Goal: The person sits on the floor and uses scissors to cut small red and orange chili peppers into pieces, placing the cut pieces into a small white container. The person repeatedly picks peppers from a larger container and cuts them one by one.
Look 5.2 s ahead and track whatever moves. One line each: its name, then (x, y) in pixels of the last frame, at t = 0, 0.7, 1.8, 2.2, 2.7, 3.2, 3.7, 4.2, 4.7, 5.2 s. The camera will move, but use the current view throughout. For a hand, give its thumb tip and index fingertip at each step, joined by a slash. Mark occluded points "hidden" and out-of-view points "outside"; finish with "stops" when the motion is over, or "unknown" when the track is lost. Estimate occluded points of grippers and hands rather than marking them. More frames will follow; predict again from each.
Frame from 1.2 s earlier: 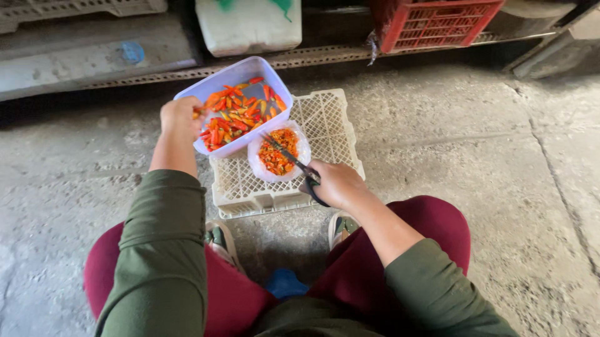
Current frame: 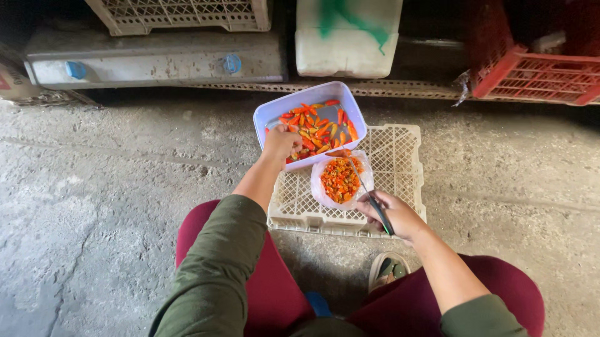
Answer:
black scissors with green accent: (369, 196) (360, 201) (350, 204) stops
small red-orange chili pepper: hidden (329, 167) (333, 188) stops
left hand: (300, 138)/(297, 130) (327, 171)/(325, 170) (333, 191)/(332, 193) (333, 191)/(333, 195) (335, 190)/(334, 194) (332, 188)/(332, 191) (334, 191)/(333, 193) (332, 186)/(332, 192) (333, 190)/(334, 191) (335, 189)/(333, 197)
right hand: (357, 205)/(358, 206) (350, 213)/(351, 214) (345, 215)/(344, 218) (346, 219)/(347, 223) (344, 211)/(345, 216) (343, 213)/(346, 221) (343, 213)/(346, 219) (344, 212)/(345, 217) (341, 213)/(345, 220) (343, 209)/(344, 216)

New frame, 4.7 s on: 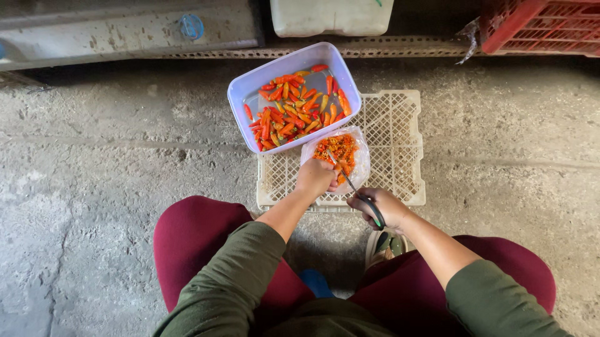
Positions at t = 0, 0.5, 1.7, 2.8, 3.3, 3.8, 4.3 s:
left hand: (335, 172)/(336, 172) (338, 172)/(336, 181) (333, 168)/(333, 172) (333, 169)/(334, 170) (334, 169)/(331, 175) (334, 165)/(327, 170) (319, 133)/(306, 137)

